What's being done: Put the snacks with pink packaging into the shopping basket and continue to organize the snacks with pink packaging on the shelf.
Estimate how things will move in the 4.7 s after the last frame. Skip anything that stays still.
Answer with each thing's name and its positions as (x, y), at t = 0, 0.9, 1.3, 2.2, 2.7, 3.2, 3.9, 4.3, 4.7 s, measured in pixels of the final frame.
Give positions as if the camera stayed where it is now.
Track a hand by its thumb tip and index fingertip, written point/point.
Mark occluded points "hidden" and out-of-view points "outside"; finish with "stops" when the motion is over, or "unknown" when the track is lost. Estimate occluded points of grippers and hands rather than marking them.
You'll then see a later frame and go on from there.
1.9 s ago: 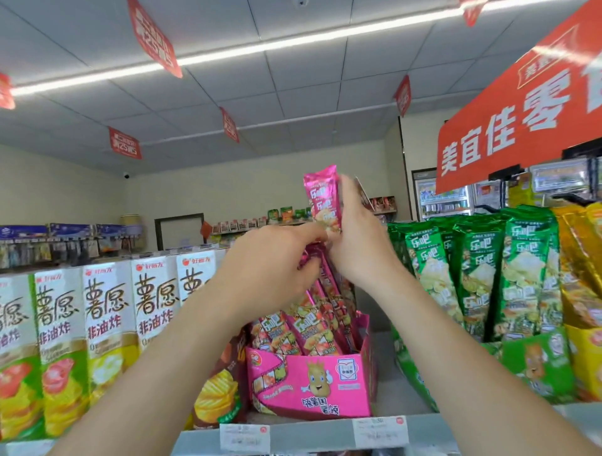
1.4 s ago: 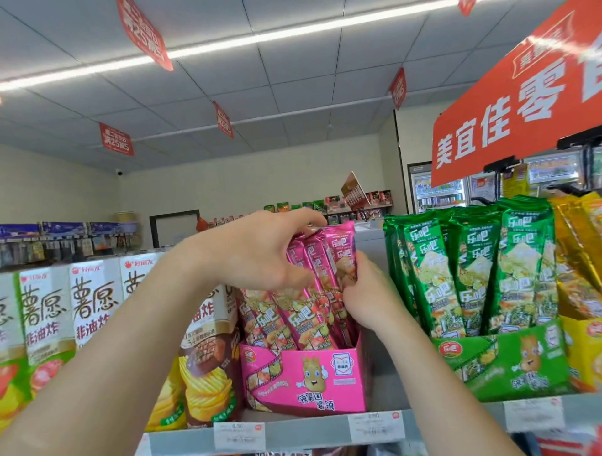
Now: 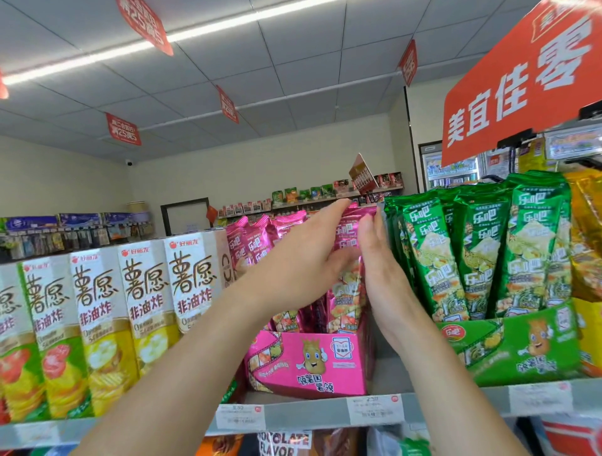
pink snack packet: (347, 277) (365, 265) (370, 259) stops
pink snack packet: hidden hidden hidden (309, 271) (225, 185) (215, 384) outside outside outside
left hand: (353, 244)/(349, 194) (309, 254)/(306, 232) (329, 255)/(323, 198) (316, 257)/(310, 220) (196, 147)/(161, 83) (125, 340)/(95, 321) outside/(295, 419) outside outside
right hand: (365, 218)/(366, 198) (354, 281)/(345, 205) (326, 273)/(331, 226) (329, 281)/(356, 229) (315, 284)/(359, 223) (330, 380)/(309, 348) outside/(529, 452) outside outside

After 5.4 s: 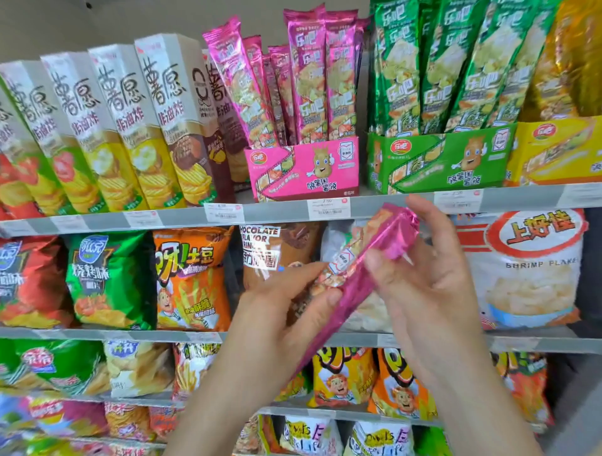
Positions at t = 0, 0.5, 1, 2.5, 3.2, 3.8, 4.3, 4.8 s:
pink snack packet: (348, 277) (286, 243) (273, 231) (242, 169) outside outside (274, 78) (288, 90)
left hand: (339, 290)/(344, 269) (297, 269)/(301, 240) (284, 261)/(282, 221) (221, 80)/(238, 114) outside outside (279, 31)/(298, 35) (286, 55)/(285, 54)
right hand: (362, 263)/(394, 200) (334, 190)/(334, 175) (328, 184)/(339, 194) (307, 223)/(301, 232) (307, 34)/(302, 18) (291, 27)/(292, 12) (271, 59)/outside (303, 67)/(315, 29)

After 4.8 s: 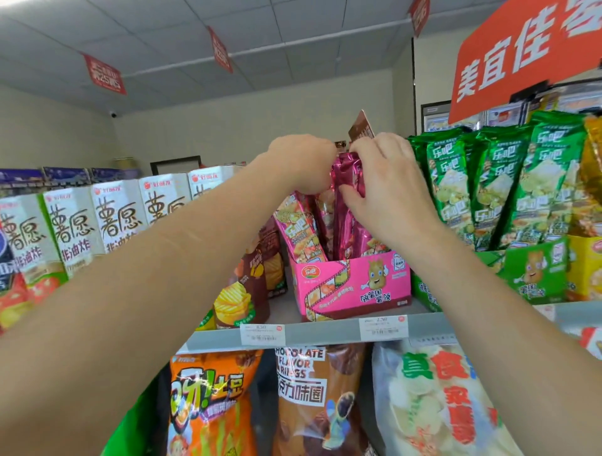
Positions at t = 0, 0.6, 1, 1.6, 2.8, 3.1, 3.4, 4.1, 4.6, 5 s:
pink snack packet: (344, 214) (352, 197) (352, 197) hidden hidden hidden hidden hidden hidden hidden
pink snack packet: (323, 209) (323, 182) (269, 137) (278, 320) (312, 348) (317, 340) (313, 330) (315, 284) (375, 301) (393, 285)
left hand: (323, 173)/(321, 172) (329, 150)/(319, 123) (240, 76)/(199, 47) (223, 241)/(215, 246) (306, 277)/(279, 245) (341, 317)/(330, 293) (337, 321)/(329, 304) (370, 341)/(356, 321) (380, 365)/(358, 320) (383, 422)/(354, 360)
right hand: (346, 186)/(356, 156) (354, 192)/(389, 132) (340, 201)/(378, 140) (337, 348)/(305, 329) (341, 388)/(329, 338) (352, 376)/(339, 325) (350, 378)/(340, 334) (379, 369)/(354, 316) (352, 324)/(349, 316) (392, 294)/(365, 283)

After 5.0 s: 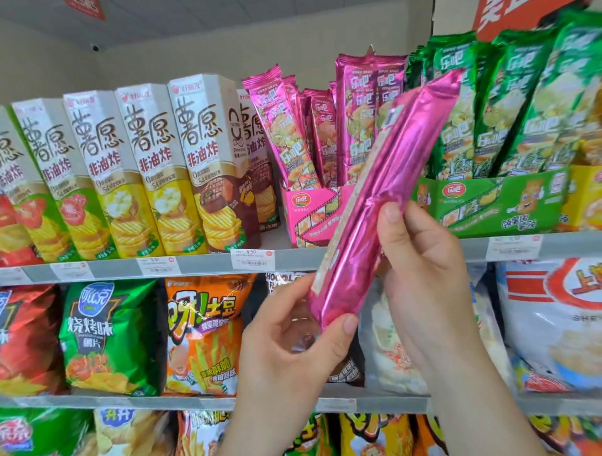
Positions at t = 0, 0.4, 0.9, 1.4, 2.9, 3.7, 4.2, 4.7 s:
pink snack packet: (381, 197) (386, 222) (370, 228) (366, 230) outside (336, 123) (330, 132) (330, 132)
left hand: (360, 322)/(338, 272) (364, 333)/(328, 292) (340, 318)/(311, 265) (347, 323)/(331, 277) (284, 62)/(289, 17) (325, 115)/(322, 100) (319, 66)/(343, 69) (317, 102)/(314, 104)
right hand: (380, 206)/(353, 198) (341, 231)/(368, 202) (349, 230)/(356, 198) (367, 232)/(363, 198) outside (317, 27)/(370, 55) (328, 93)/(325, 55) (337, 91)/(331, 88)

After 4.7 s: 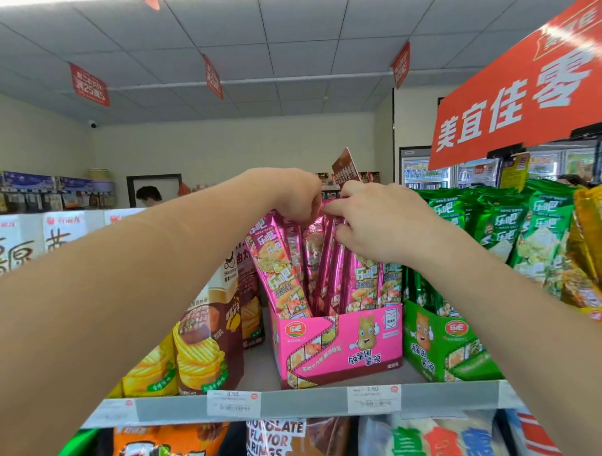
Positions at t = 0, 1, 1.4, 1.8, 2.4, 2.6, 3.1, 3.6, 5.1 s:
pink snack packet: (312, 246) (310, 238) (315, 163) (310, 196) (298, 278) (291, 322) (298, 392) (295, 403) (245, 371)
left hand: (309, 216)/(307, 217) (312, 196)/(313, 189) (321, 83)/(310, 73) unknown
right hand: (333, 217)/(325, 210) (340, 226)/(329, 198) (332, 224)/(329, 195) unknown

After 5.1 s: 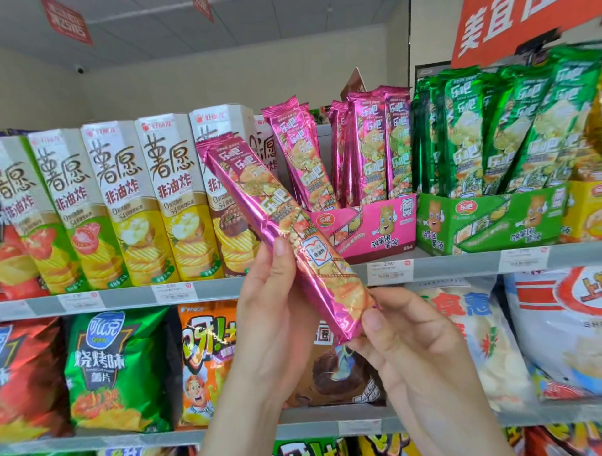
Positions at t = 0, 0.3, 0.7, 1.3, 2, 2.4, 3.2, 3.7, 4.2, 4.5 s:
pink snack packet: (285, 230) (302, 197) (313, 207) (405, 225) (410, 250) (397, 242) (404, 285) (408, 303) (431, 263) (400, 208)
left hand: (288, 241)/(308, 222) (313, 245)/(338, 234) (338, 265)/(344, 238) (372, 338)/(351, 281) (393, 353)/(367, 312) (397, 343)/(369, 287) (405, 284)/(393, 270) (404, 192)/(387, 198) (399, 110)/(380, 63) (366, 156)/(366, 93)
right hand: (369, 332)/(351, 297) (357, 338)/(367, 304) (333, 333)/(349, 320) (385, 270)/(364, 249) (354, 295)/(373, 257) (389, 310)/(382, 229) (423, 254)/(403, 242) (378, 285)/(362, 296) (407, 232)/(411, 215) (394, 174)/(400, 159)

